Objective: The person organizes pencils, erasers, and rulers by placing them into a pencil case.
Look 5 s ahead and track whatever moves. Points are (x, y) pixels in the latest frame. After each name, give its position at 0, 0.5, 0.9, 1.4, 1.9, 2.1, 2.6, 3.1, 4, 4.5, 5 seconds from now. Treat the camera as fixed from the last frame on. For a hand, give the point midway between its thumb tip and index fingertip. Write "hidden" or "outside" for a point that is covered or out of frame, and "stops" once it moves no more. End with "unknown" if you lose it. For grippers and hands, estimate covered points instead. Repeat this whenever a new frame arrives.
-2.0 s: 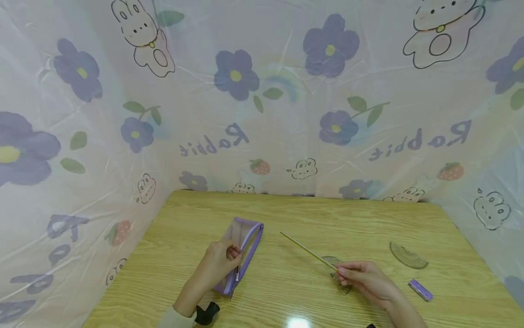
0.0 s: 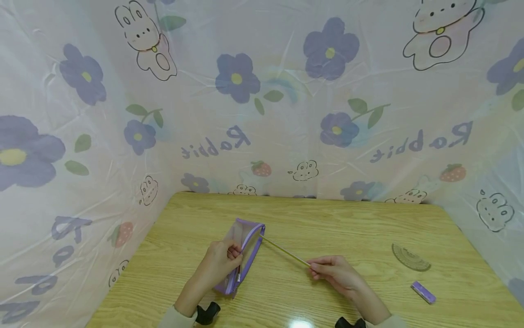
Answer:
thin straight ruler: (287, 252) (282, 249) (281, 247) (278, 248) (275, 247) (273, 247) (269, 248) (267, 247) (262, 251) (258, 252) (257, 253)
right hand: (313, 269) (307, 267) (305, 265) (299, 265) (294, 263) (291, 262) (285, 260) (282, 259) (275, 260) (269, 260) (266, 261)

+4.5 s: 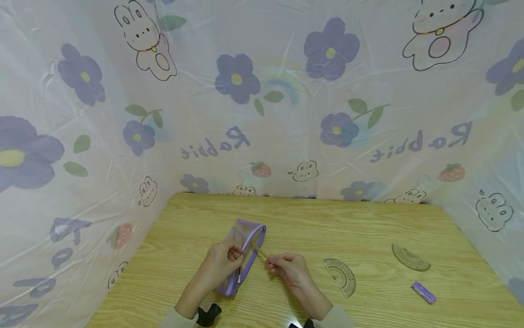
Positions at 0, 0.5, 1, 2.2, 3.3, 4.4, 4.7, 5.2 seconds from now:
thin straight ruler: (259, 252) (257, 254) (253, 255) (245, 259) (243, 259) (243, 259) (243, 259) hidden
right hand: (270, 261) (266, 262) (261, 264) (249, 267) (244, 269) (244, 271) (246, 270) (250, 267)

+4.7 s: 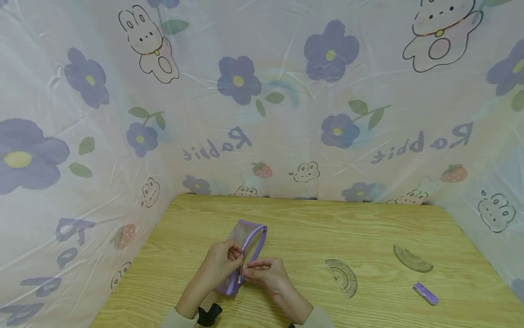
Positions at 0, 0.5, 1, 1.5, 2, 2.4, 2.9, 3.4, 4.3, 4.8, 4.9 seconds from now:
right hand: (248, 271) (252, 268) (257, 265) (267, 257) (278, 254) (287, 252) (300, 246) (309, 245) (335, 250) (346, 259) (348, 260)

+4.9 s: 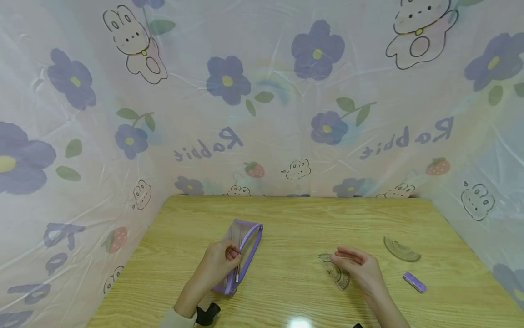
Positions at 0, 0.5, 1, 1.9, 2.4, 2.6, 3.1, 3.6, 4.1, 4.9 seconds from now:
right hand: (340, 254) (344, 262) (346, 267) (342, 275) (342, 274) (341, 274) (341, 271) (339, 272) (343, 268) (345, 270)

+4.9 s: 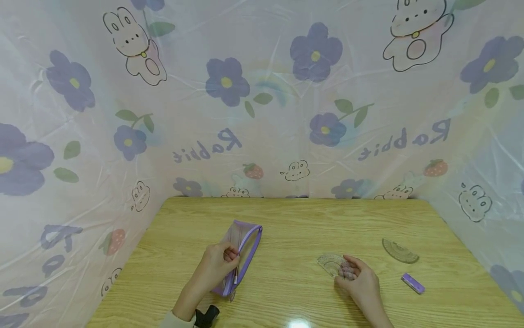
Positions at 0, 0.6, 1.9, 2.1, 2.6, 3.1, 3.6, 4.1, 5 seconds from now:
clear plastic protractor: (333, 267) (331, 268) (331, 268) (331, 268) (328, 265) (321, 262) (316, 260) (309, 260) (304, 260)
right hand: (343, 271) (344, 269) (345, 273) (345, 269) (342, 265) (335, 262) (328, 260) (322, 261) (316, 260)

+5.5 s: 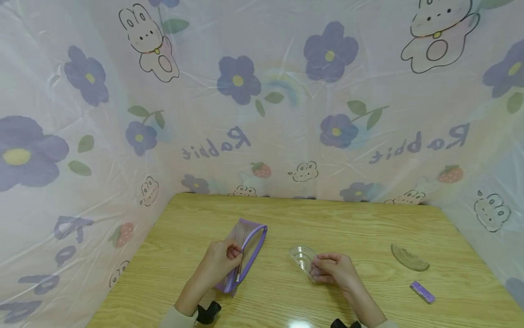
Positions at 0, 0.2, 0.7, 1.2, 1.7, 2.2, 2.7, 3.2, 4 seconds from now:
clear plastic protractor: (305, 261) (303, 261) (296, 260) (290, 257) (282, 256) (275, 252) (271, 251) (268, 250) (265, 249)
right hand: (318, 262) (316, 261) (308, 259) (303, 257) (292, 254) (284, 252) (281, 250) (278, 250) (274, 250)

